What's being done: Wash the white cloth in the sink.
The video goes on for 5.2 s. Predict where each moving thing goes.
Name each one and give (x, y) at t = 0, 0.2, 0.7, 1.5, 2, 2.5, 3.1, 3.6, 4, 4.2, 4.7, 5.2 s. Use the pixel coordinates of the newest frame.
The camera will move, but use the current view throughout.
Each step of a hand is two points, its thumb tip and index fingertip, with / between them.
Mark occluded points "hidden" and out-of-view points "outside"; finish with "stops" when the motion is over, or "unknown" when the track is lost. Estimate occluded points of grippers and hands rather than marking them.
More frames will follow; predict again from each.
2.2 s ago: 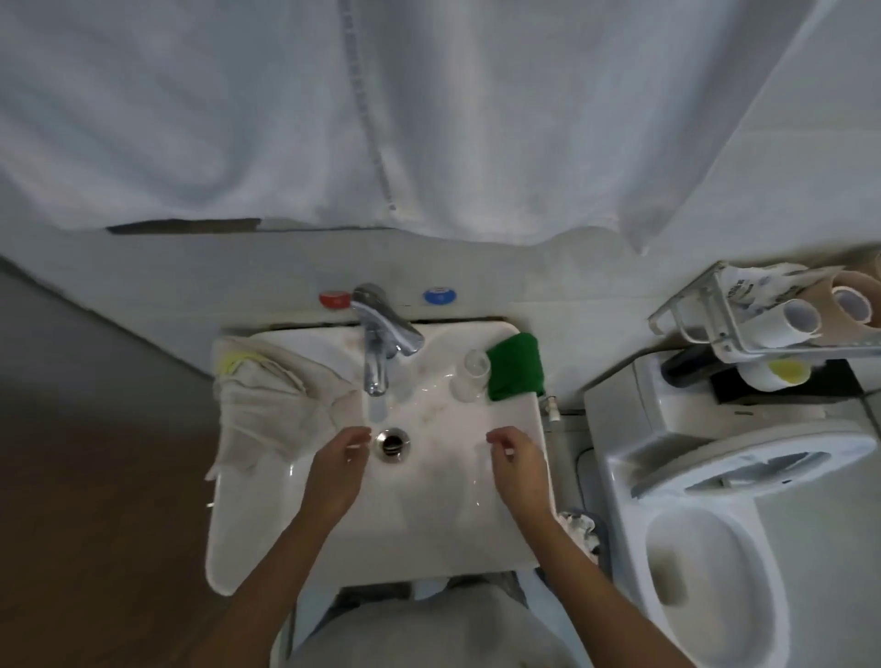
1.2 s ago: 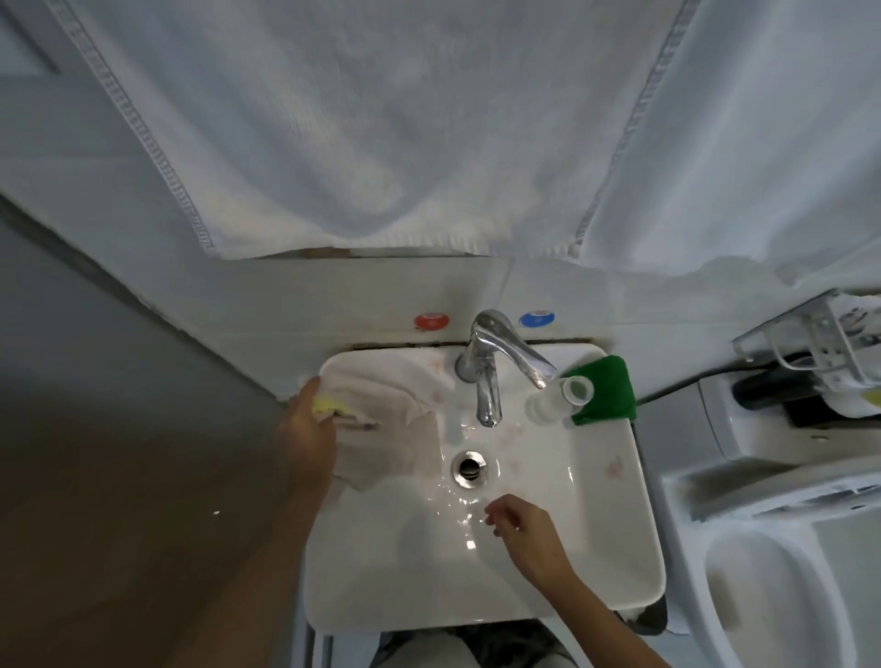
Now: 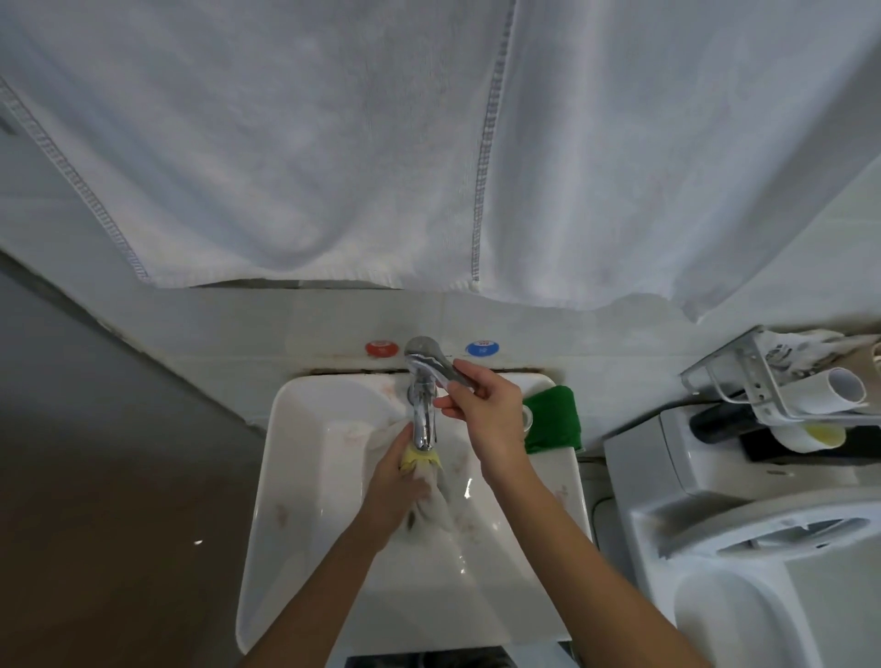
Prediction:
white cloth: (425, 485) (428, 488) (433, 488) (426, 509) (423, 539) (435, 561) (422, 577) (422, 571) (432, 557) (439, 555) (436, 521) (427, 479)
clear plastic bottle: (526, 419) (526, 419) (526, 419) (513, 426) (509, 464) (478, 503) (463, 522) (457, 515) (462, 503) (467, 501) (496, 466) (506, 409)
left hand: (426, 466)/(426, 433) (434, 469)/(427, 430) (442, 466)/(439, 436) (427, 489)/(420, 446) (435, 518)/(432, 471) (448, 515)/(438, 453) (436, 539)/(427, 474) (437, 532)/(426, 471) (445, 520)/(436, 459) (448, 518)/(441, 457) (439, 499)/(428, 443) (430, 489)/(424, 431)
right hand: (454, 389)/(454, 363) (454, 385)/(451, 359) (459, 398)/(460, 371) (497, 425)/(510, 417) (489, 475)/(497, 450) (445, 537)/(447, 471) (420, 549)/(426, 478) (416, 540)/(418, 466) (427, 524)/(422, 452) (430, 522)/(427, 450) (481, 457)/(492, 432) (491, 408)/(508, 388)

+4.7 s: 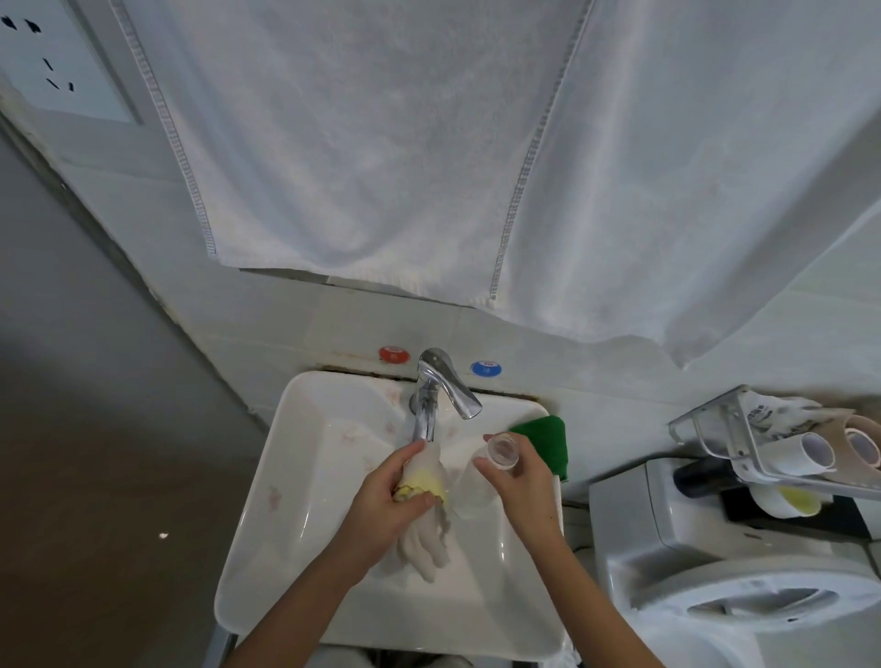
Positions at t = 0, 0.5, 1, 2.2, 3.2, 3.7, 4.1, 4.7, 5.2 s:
white cloth: (424, 515) (422, 474) (421, 479) (378, 461) (413, 474) (392, 471) (378, 516) (345, 424) (346, 509)
clear plastic bottle: (486, 472) (500, 427) (503, 443) (491, 439) stops
left hand: (430, 494)/(428, 441) (423, 484)/(425, 430) (421, 481)/(427, 428) (357, 457)/(326, 446) (386, 468)/(355, 469) (386, 420)/(381, 425) (376, 416)/(385, 449) (360, 413)/(359, 439) (355, 398)/(350, 423)
right hand: (473, 464)/(486, 442) (487, 425)/(504, 410) (487, 447)/(505, 430) (404, 480)/(406, 457) (433, 416)/(432, 427) (417, 418)/(420, 442) (394, 427)/(383, 442) (373, 415)/(367, 433) (366, 427)/(360, 444)

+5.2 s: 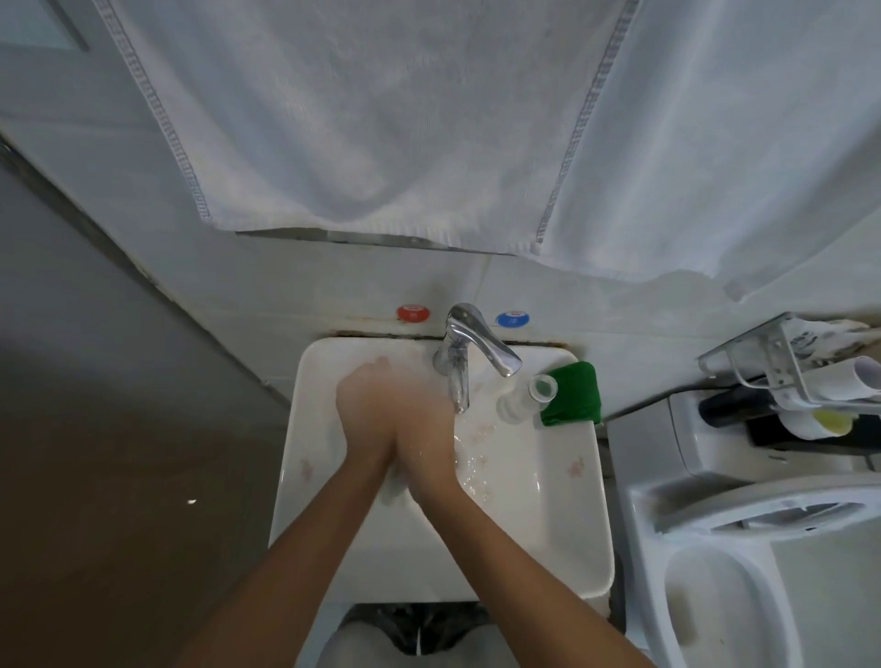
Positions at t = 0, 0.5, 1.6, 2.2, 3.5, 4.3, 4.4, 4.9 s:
white cloth: (394, 482) hidden (422, 419) (430, 426) (420, 435) (429, 390) (436, 456) (428, 386)
left hand: (385, 366)/(387, 394) (402, 367)/(418, 400) (375, 427)/(356, 423) (407, 417)/(401, 417) (396, 353)/(413, 378) (439, 372)/(457, 403) (417, 354)/(433, 384) (436, 366)/(459, 389)
right hand: (401, 395)/(398, 415) (422, 375)/(409, 393) (452, 434)/(473, 430) (453, 408)/(459, 425) (420, 387)/(421, 407) (448, 359)/(440, 374) (436, 380)/(430, 394) (451, 360)/(439, 373)

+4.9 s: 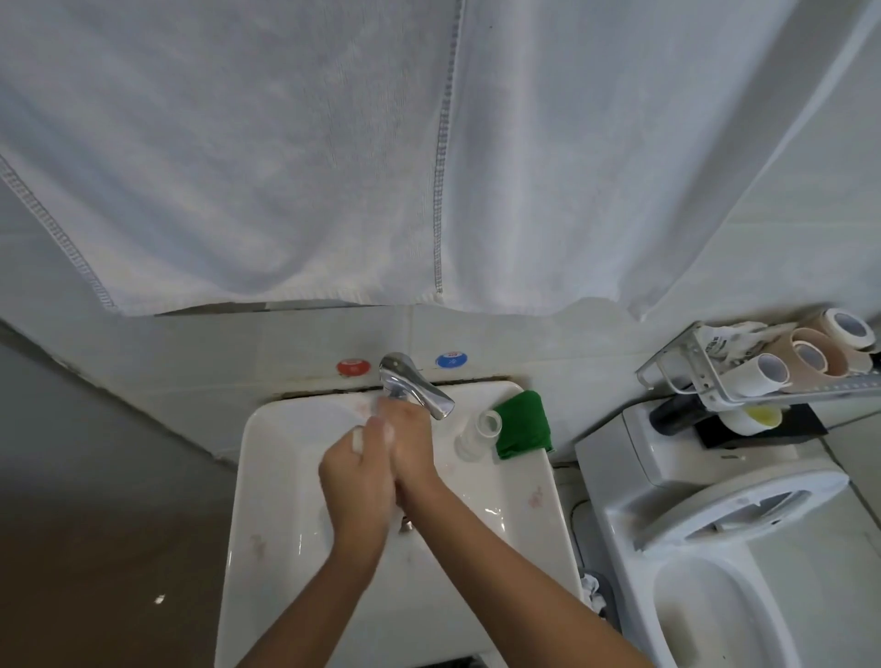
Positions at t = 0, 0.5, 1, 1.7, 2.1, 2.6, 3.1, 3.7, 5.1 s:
white cloth: (359, 441) (379, 510) (359, 477) (382, 512) (350, 432) (354, 433) (363, 481) (377, 433) (374, 438)
left hand: (365, 419)/(389, 440) (354, 407)/(378, 433) (331, 400)/(353, 422) (353, 404)/(375, 438) (354, 408)/(377, 441) (359, 407)/(384, 431) (336, 397)/(357, 425) (363, 447)/(375, 434) (352, 417)/(346, 400)
right hand: (383, 410)/(370, 426) (368, 424)/(362, 444) (353, 432)/(348, 454) (370, 420)/(365, 442) (369, 411)/(358, 429) (381, 404)/(371, 416) (357, 420)/(343, 446) (385, 387)/(394, 409) (372, 447)/(378, 437)

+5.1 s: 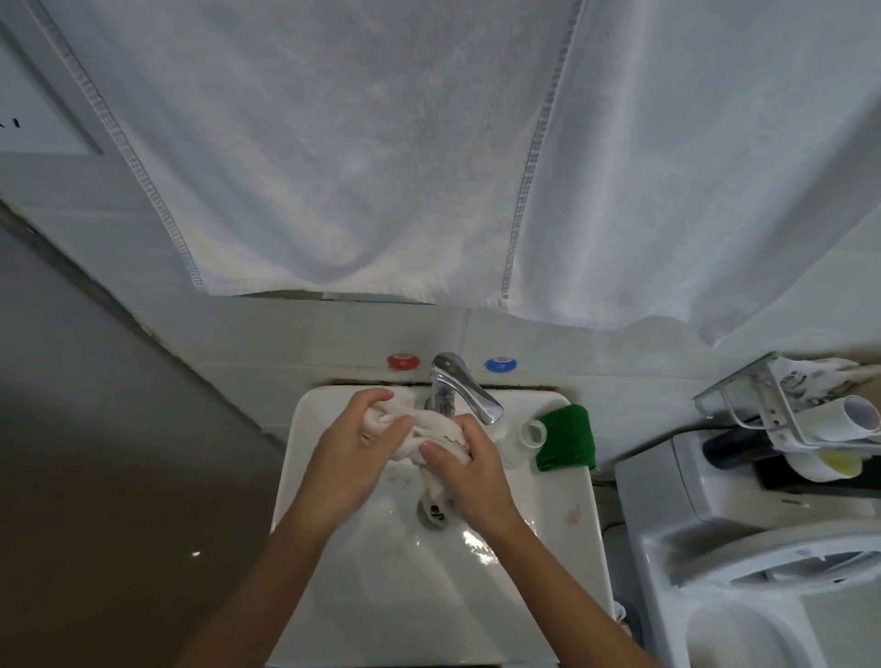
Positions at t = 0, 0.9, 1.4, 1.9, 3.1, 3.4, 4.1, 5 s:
white cloth: (424, 435) (422, 431) (424, 466) (436, 488) (413, 462) (406, 465) (424, 459) (418, 447)
left hand: (405, 412)/(400, 394) (418, 437)/(388, 375) (399, 385)/(407, 409) (416, 413)/(426, 439) (389, 393)/(401, 417) (386, 388)/(394, 416) (397, 385)/(409, 416) (365, 432)/(356, 423)
right hand: (421, 444)/(427, 434) (421, 458)/(432, 385) (414, 417)/(398, 426) (424, 404)/(410, 412) (420, 417)/(416, 432) (411, 415)/(405, 432) (420, 406)/(418, 421) (421, 486)/(424, 456)

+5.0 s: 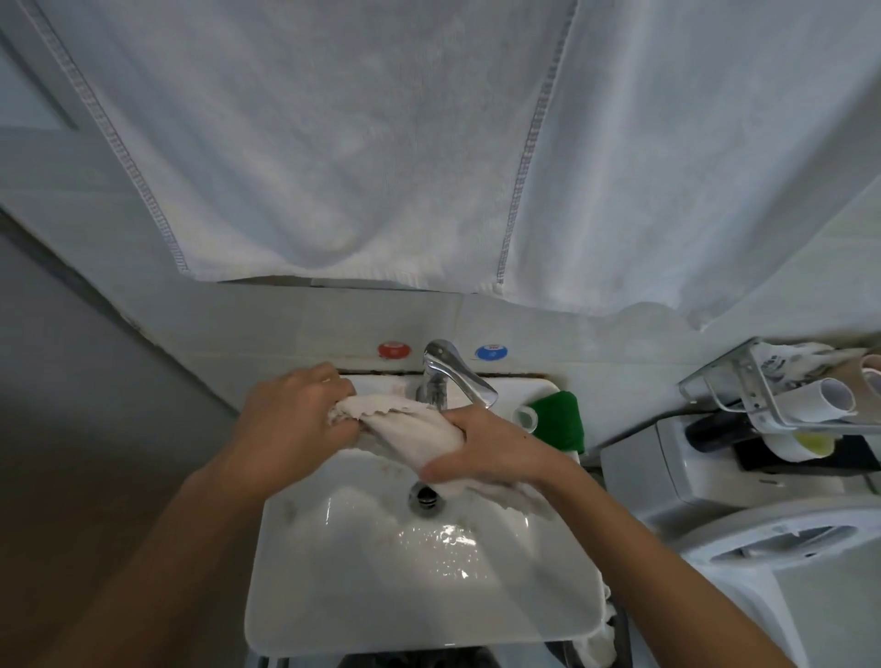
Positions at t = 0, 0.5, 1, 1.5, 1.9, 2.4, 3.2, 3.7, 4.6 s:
white cloth: (413, 434) (411, 410) (405, 406) (414, 418) (430, 409) (402, 443) (375, 417) (379, 435) (389, 393)
left hand: (360, 420)/(350, 411) (360, 408)/(362, 384) (388, 367)/(384, 396) (393, 381)/(406, 403) (411, 382)/(411, 423) (382, 374)/(386, 422) (333, 347)/(329, 393) (327, 376)/(317, 410) (396, 368)/(395, 366)
right hand: (416, 472)/(419, 443) (437, 434)/(423, 386) (401, 373)/(405, 381) (405, 373)/(400, 390) (420, 371)/(412, 381) (406, 382)/(400, 403) (368, 424)/(381, 419) (413, 471)/(416, 415) (407, 372)/(394, 386)

